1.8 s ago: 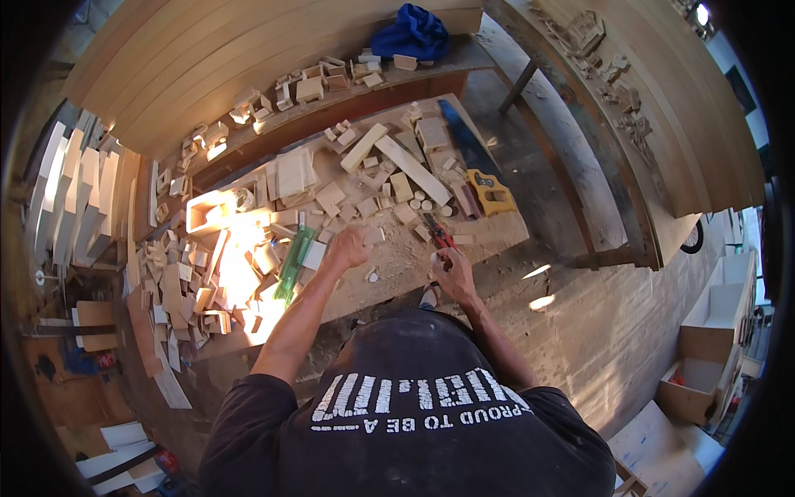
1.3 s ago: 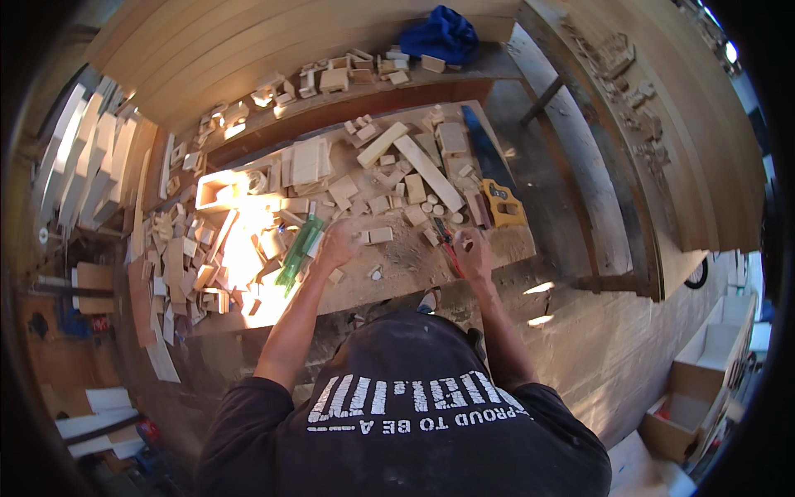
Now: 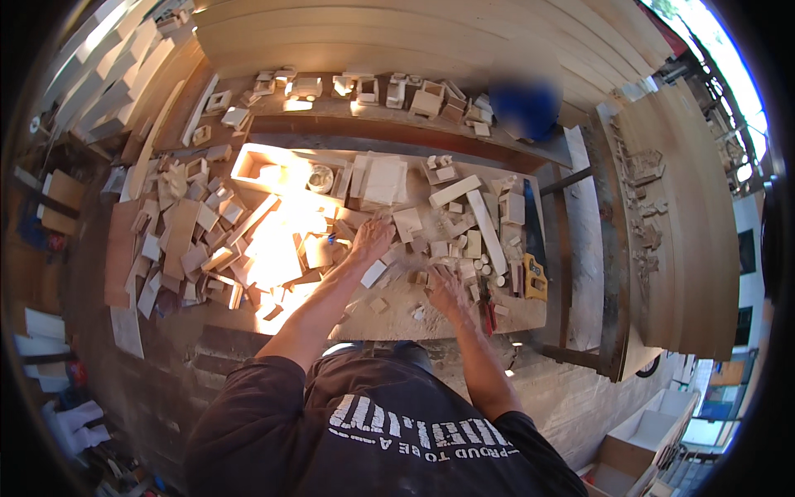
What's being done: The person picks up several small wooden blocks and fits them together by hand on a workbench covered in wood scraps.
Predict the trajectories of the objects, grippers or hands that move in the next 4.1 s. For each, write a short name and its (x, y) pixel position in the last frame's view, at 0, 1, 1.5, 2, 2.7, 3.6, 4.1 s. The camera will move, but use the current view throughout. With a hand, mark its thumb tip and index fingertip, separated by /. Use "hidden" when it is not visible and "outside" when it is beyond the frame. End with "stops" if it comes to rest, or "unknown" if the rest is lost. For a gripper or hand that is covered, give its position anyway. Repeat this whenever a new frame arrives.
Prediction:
small wooden block assembly: (422, 278) (433, 265) (436, 270) (434, 271) (434, 275) stops
left hand: (386, 233)/(387, 232) (412, 272)/(416, 245) (420, 284)/(430, 257) (417, 284)/(425, 258) (414, 286)/(423, 261) (414, 293)/(420, 267) (415, 293)/(419, 270)
right hand: (428, 287)/(429, 265) (431, 283)/(436, 258) (433, 286)/(439, 258) (433, 289)/(438, 261) (443, 298)/(443, 271) (449, 302)/(446, 273) (449, 303)/(447, 275)

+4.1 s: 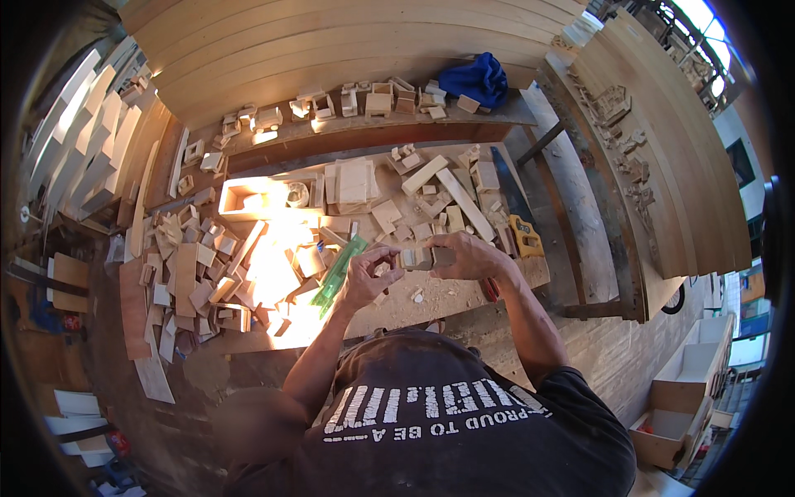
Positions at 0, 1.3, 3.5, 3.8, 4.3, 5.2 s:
small wooden block assembly: (415, 256) (416, 264) (409, 252) (382, 255) (304, 277) (268, 273)
left hand: (402, 273)/(401, 251) (402, 278)/(401, 260) (413, 270)/(394, 256) (396, 266)/(382, 257) (314, 280)/(307, 274) (255, 277)/(273, 265)
right hand: (436, 275)/(429, 250) (436, 280)/(428, 257) (408, 267)/(416, 246) (384, 275)/(391, 252) (331, 207)/(328, 198) (307, 187)/(309, 185)

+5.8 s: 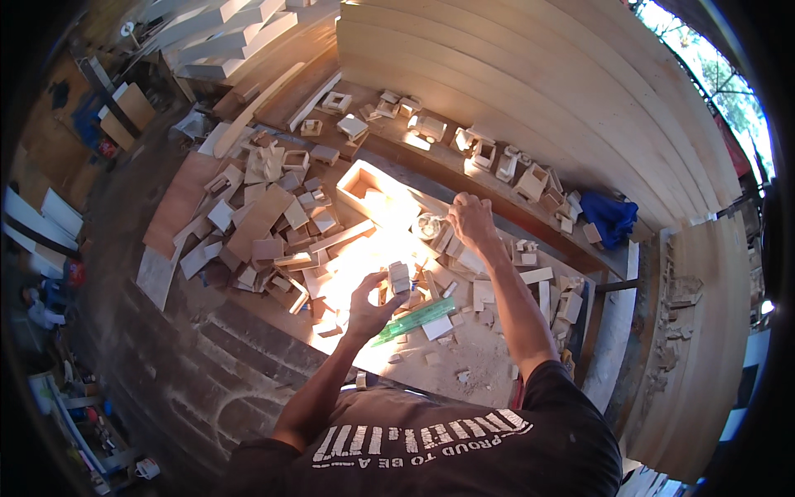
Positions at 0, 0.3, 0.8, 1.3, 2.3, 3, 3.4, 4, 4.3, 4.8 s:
small wooden block assembly: (399, 280) (424, 286) (453, 312) (458, 317) (461, 316) (444, 307) (436, 312) (436, 316) (431, 312) (375, 318)
thin glue applicator: (441, 219) (456, 267) (481, 313) (486, 323) (489, 319) (496, 296) (489, 275) (490, 273) (508, 261) (481, 210)
left hand: (404, 296)/(393, 275) (431, 300)/(419, 277) (456, 325)/(450, 302) (458, 327)/(456, 306) (459, 325)/(457, 305) (442, 317)/(440, 298) (439, 321)/(436, 300) (434, 325)/(435, 305) (423, 324)/(423, 302) (380, 330)/(366, 310)
right hand: (449, 218)/(452, 214) (475, 276)/(473, 272) (495, 328)/(495, 322) (496, 337)/(498, 331) (500, 336)/(500, 331) (494, 316)/(494, 305) (451, 313)/(479, 271) (447, 317)/(481, 267) (471, 282)/(499, 252) (434, 231)/(474, 206)

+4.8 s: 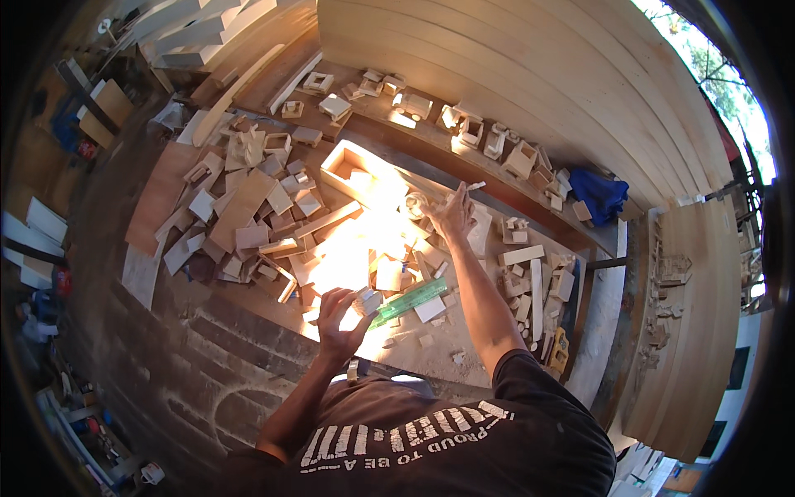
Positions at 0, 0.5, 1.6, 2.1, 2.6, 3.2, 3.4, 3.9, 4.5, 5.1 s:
small wooden block assembly: (368, 302) (366, 290) (388, 282) (400, 280) (417, 274) (439, 295) (431, 301) (452, 312) (475, 324) (469, 315)
thin glue applicator: (472, 188) (462, 175) hidden hidden hidden hidden hidden hidden hidden hidden
left hand: (374, 314)/(359, 294) (371, 301)/(357, 280) (396, 298)/(383, 277) (408, 297)/(398, 274) (419, 296)/(417, 271) (436, 314)/(433, 288) (429, 320)/(425, 293) (447, 330)/(448, 303) (464, 340)/(469, 310) (465, 335)/(465, 305)
right hand: (425, 210)/(464, 184) (438, 195)/(453, 178) (499, 341)/(504, 340) (500, 390)/(488, 376) (482, 383)/(472, 356) (459, 329)/(464, 325) (448, 315)/(452, 312) (500, 313)/(503, 307) (498, 331)/(496, 322) (519, 335)/(541, 313)

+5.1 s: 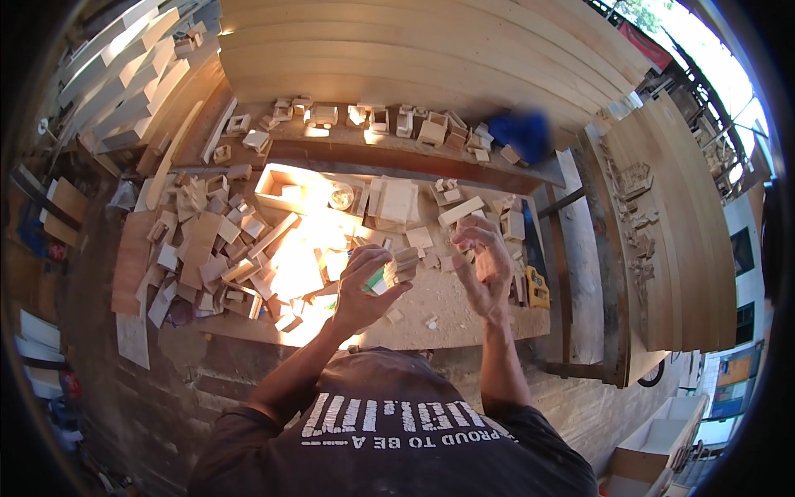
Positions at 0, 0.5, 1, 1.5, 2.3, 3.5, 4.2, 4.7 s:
left hand: (406, 286)/(392, 257) (422, 279)/(395, 252) (394, 291)/(388, 249) (391, 289)/(388, 259) (391, 287)/(387, 259) (394, 290)/(387, 240) (391, 293)/(374, 219) (397, 287)/(391, 240)
right hand: (445, 262)/(455, 233) (396, 272)/(423, 249) (404, 286)/(417, 248) (399, 289)/(408, 252) (399, 288)/(412, 252) (402, 290)/(409, 250) (408, 286)/(420, 252) (409, 288)/(420, 255)

